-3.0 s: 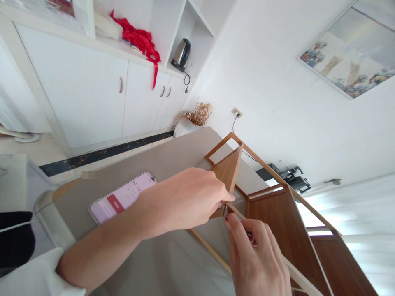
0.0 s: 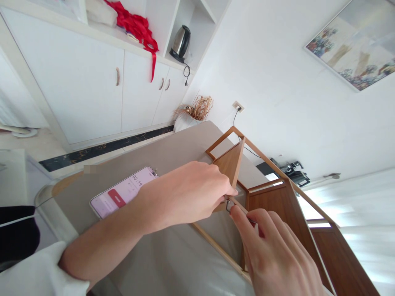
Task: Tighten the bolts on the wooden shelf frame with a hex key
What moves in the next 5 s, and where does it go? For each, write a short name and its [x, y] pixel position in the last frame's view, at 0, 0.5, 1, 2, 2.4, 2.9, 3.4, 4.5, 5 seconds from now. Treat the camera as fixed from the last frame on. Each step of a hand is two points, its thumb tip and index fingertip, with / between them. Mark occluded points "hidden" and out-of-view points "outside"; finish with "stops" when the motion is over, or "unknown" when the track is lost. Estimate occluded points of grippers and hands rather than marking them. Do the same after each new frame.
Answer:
hex key with red handle: [238, 213] [238, 211] [229, 208] [179, 247] [182, 242] [185, 236] [188, 242] hidden hidden
left hand: [226, 197]/[235, 203] [230, 197]/[235, 200] [230, 196]/[239, 200] [168, 166]/[167, 160] [172, 165]/[171, 160] [180, 235]/[175, 226] [184, 225]/[181, 222] unknown
right hand: [255, 232]/[235, 212] [252, 224]/[235, 212] [235, 222]/[231, 214] [177, 246]/[169, 243] [173, 243]/[174, 236] [178, 242]/[182, 227] [187, 239]/[181, 231] unknown

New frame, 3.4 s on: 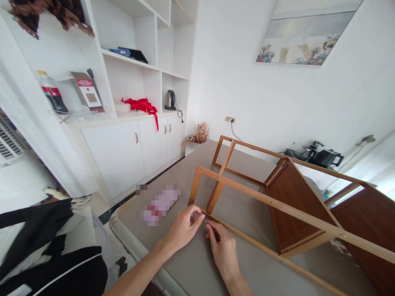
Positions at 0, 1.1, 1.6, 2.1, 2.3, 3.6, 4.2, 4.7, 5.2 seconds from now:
hex key with red handle: [212, 229] hidden hidden [208, 219] [207, 216] hidden [208, 223] stops

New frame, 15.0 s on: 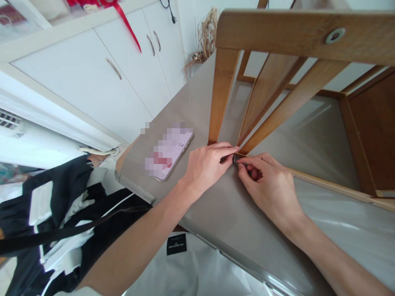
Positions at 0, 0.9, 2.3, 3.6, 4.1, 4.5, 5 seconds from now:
hex key with red handle: [243, 164] [240, 163] [237, 162] [238, 165] [237, 162] stops

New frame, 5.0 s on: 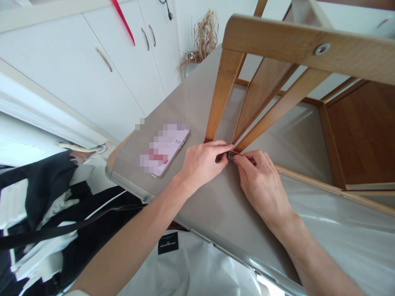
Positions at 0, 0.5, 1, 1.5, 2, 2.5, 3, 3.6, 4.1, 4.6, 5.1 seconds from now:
left hand: [224, 153]/[234, 147] [223, 151]/[234, 147] [222, 151]/[229, 140] [225, 150]/[236, 148] stops

